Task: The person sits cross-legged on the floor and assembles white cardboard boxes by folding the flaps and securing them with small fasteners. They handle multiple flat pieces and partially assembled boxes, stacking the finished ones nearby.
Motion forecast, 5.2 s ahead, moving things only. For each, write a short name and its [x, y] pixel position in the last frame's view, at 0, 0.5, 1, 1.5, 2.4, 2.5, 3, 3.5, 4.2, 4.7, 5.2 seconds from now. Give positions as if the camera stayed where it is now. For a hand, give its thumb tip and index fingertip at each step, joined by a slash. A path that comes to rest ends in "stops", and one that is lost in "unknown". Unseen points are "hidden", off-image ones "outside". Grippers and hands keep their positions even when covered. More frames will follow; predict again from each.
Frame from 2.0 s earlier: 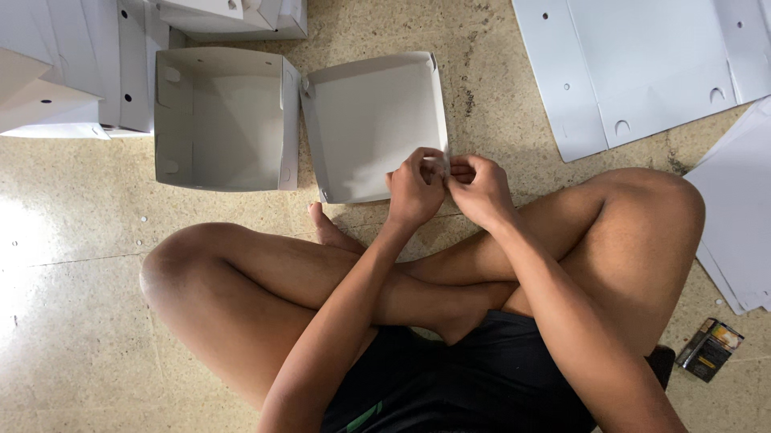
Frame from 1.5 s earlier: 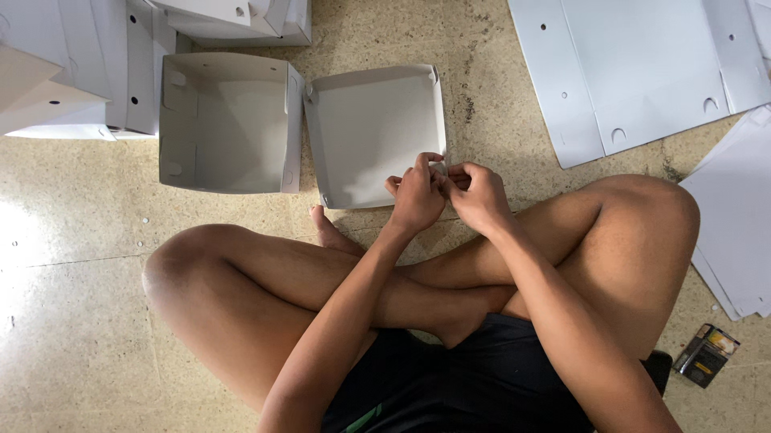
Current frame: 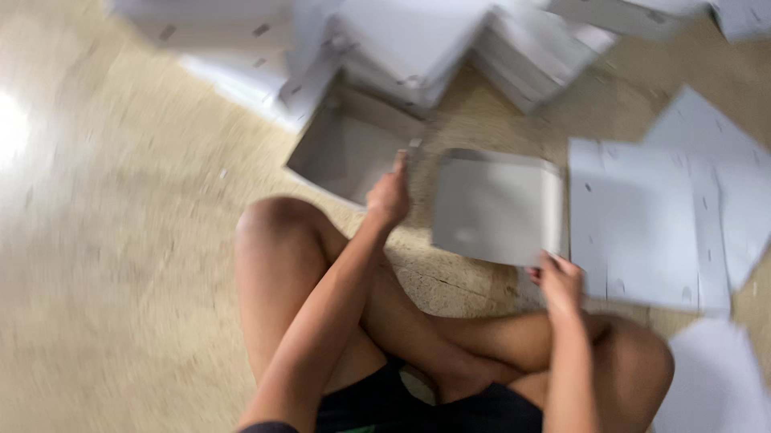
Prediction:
white cardboard box base: [355, 142] [432, 175] [518, 177] [518, 177] [504, 229] [506, 231] [503, 236] [494, 244] [411, 70] [389, 59] [389, 59]
shallow white cardboard lid: [496, 208] [566, 192] [573, 172] [566, 128] [522, 184] [522, 186] [515, 188] [505, 193] outside outside outside
foldable white cardboard box blank: [644, 225] [644, 225] [644, 225] [644, 225] [644, 225] [644, 225] [644, 225] [644, 225] [644, 225] [644, 225] [675, 227]
left hand: [401, 197]/[400, 153] [476, 239]/[471, 209] [432, 250]/[420, 170] [478, 264]/[458, 213] [467, 219]/[452, 148] [464, 216]/[473, 178] [455, 220]/[461, 186] [462, 205]/[451, 195] [363, 34]/[313, 31] [439, 103]/[406, 45] [489, 241]/[513, 216]
right hand: [544, 257]/[540, 258] [592, 257]/[575, 262] [601, 249]/[611, 236] [623, 182]/[631, 156] [544, 250]/[552, 218] [539, 254]/[554, 225] [526, 262]/[554, 225] [541, 240]/[554, 230] [482, 37]/[505, 4] [491, 109]/[504, 111] [578, 241]/[617, 234]

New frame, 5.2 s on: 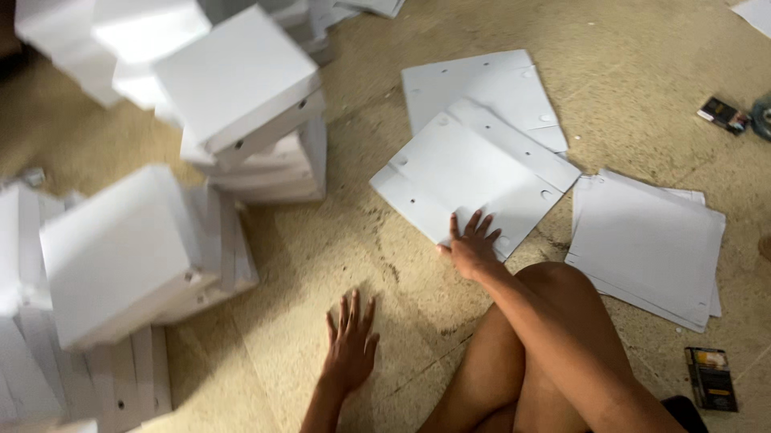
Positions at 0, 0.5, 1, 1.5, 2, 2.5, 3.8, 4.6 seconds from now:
foldable white cardboard box blank: [473, 178] [480, 186] [446, 169] [485, 74] [376, 303] [353, 281] [342, 345] [324, 344]
left hand: [376, 333]/[371, 297] [421, 358]/[402, 332] [448, 377]/[442, 354] [440, 377]/[437, 356] [342, 383]/[306, 346] [399, 374]/[385, 347] [402, 316]/[404, 304] [383, 318]/[386, 304]
right hand: [438, 247]/[455, 213] [465, 248]/[454, 224] [495, 193]/[482, 186] [525, 103]/[518, 101] [445, 291]/[453, 288] [425, 298]/[425, 307] [417, 302]/[415, 278] [388, 300]/[391, 304]

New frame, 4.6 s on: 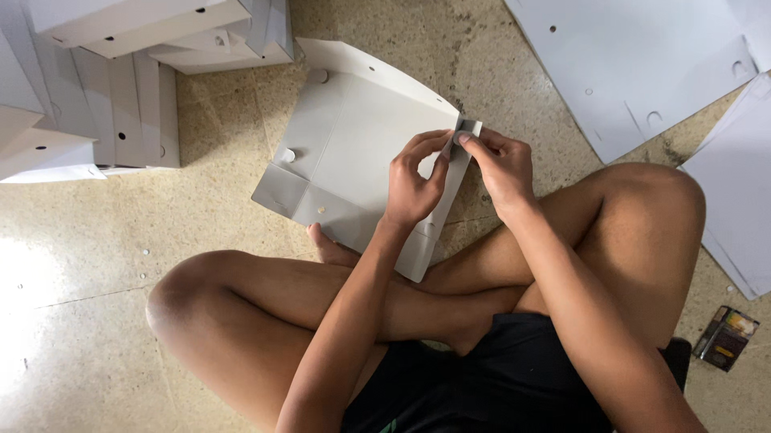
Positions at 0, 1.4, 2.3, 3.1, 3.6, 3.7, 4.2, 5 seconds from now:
foldable white cardboard box blank: [359, 156] [372, 159] [425, 180] [346, 161] [350, 177] [354, 177] [372, 162] [389, 149]
left hand: [445, 151]/[457, 136] [460, 157]/[465, 148] outside/[629, 281] [444, 161]/[443, 119] [455, 167]/[459, 158] [459, 176]/[464, 164] [453, 175]/[456, 169] [467, 155]/[473, 148]
right hand: [457, 133]/[457, 139] [468, 144]/[468, 151] [501, 141]/[498, 150] [445, 134]/[455, 144] [466, 175]/[462, 184] [469, 177]/[469, 188] [463, 166]/[467, 180] [482, 147]/[481, 146]

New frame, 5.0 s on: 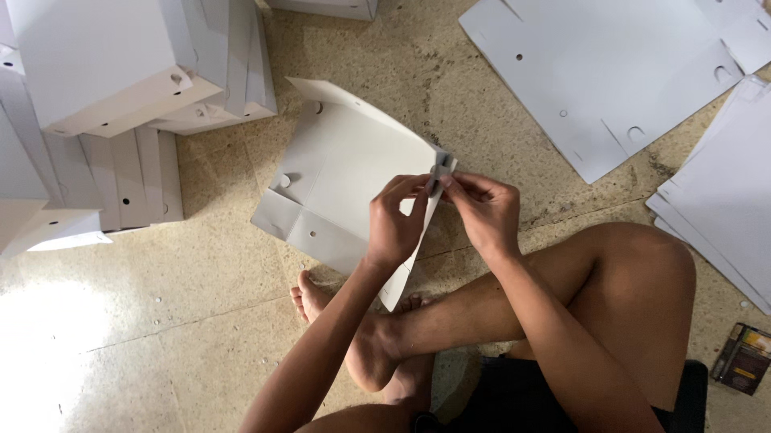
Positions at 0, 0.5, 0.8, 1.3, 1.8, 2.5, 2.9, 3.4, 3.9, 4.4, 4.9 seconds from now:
foldable white cardboard box blank: [352, 186] [349, 196] [373, 182] [353, 174] [343, 195] [350, 191] [347, 193] [345, 195] [333, 194] [387, 164] [376, 179]
left hand: [428, 185]/[433, 177] [447, 217]/[444, 185] [424, 308]/[424, 239] [402, 237]/[395, 267] [429, 262]/[432, 226] [428, 239]/[430, 213] [423, 232]/[430, 221] [430, 230]/[427, 211] [419, 223]/[416, 190] [353, 277]/[367, 233] [404, 285]/[403, 224]
right hand: [441, 176]/[440, 176] [443, 177]/[444, 176] [472, 157]/[473, 155] [420, 244]/[429, 246] [432, 222]/[434, 206] [435, 219]/[439, 200] [428, 222]/[435, 206] [428, 221]/[431, 212] [414, 222]/[411, 201] [497, 159]/[494, 150] [448, 192]/[453, 186]

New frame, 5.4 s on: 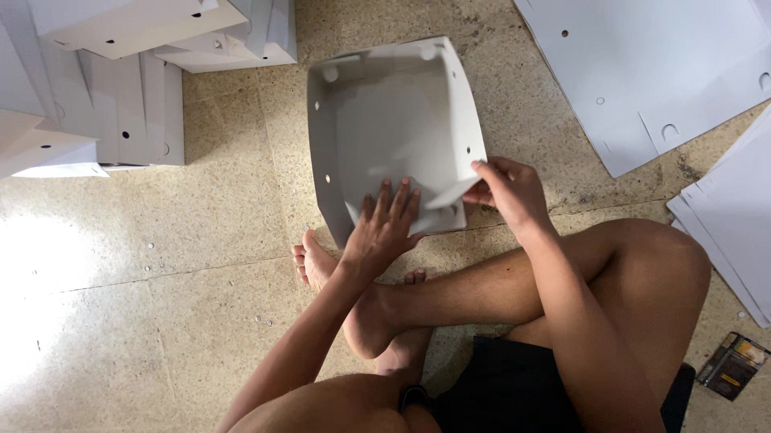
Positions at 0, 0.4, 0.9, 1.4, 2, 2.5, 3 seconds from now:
foldable white cardboard box blank: [393, 138] [376, 170] [379, 197] stops
left hand: [424, 239]/[419, 192] [441, 209]/[434, 185] [445, 183]/[449, 167] [447, 187]/[448, 171] [433, 180]/[441, 183] [439, 179]/[448, 182] [437, 178]/[442, 172]
right hand: [475, 166]/[471, 166] [457, 164]/[467, 158] [449, 172]/[462, 147] [453, 176]/[459, 154] [447, 180]/[455, 157] stops

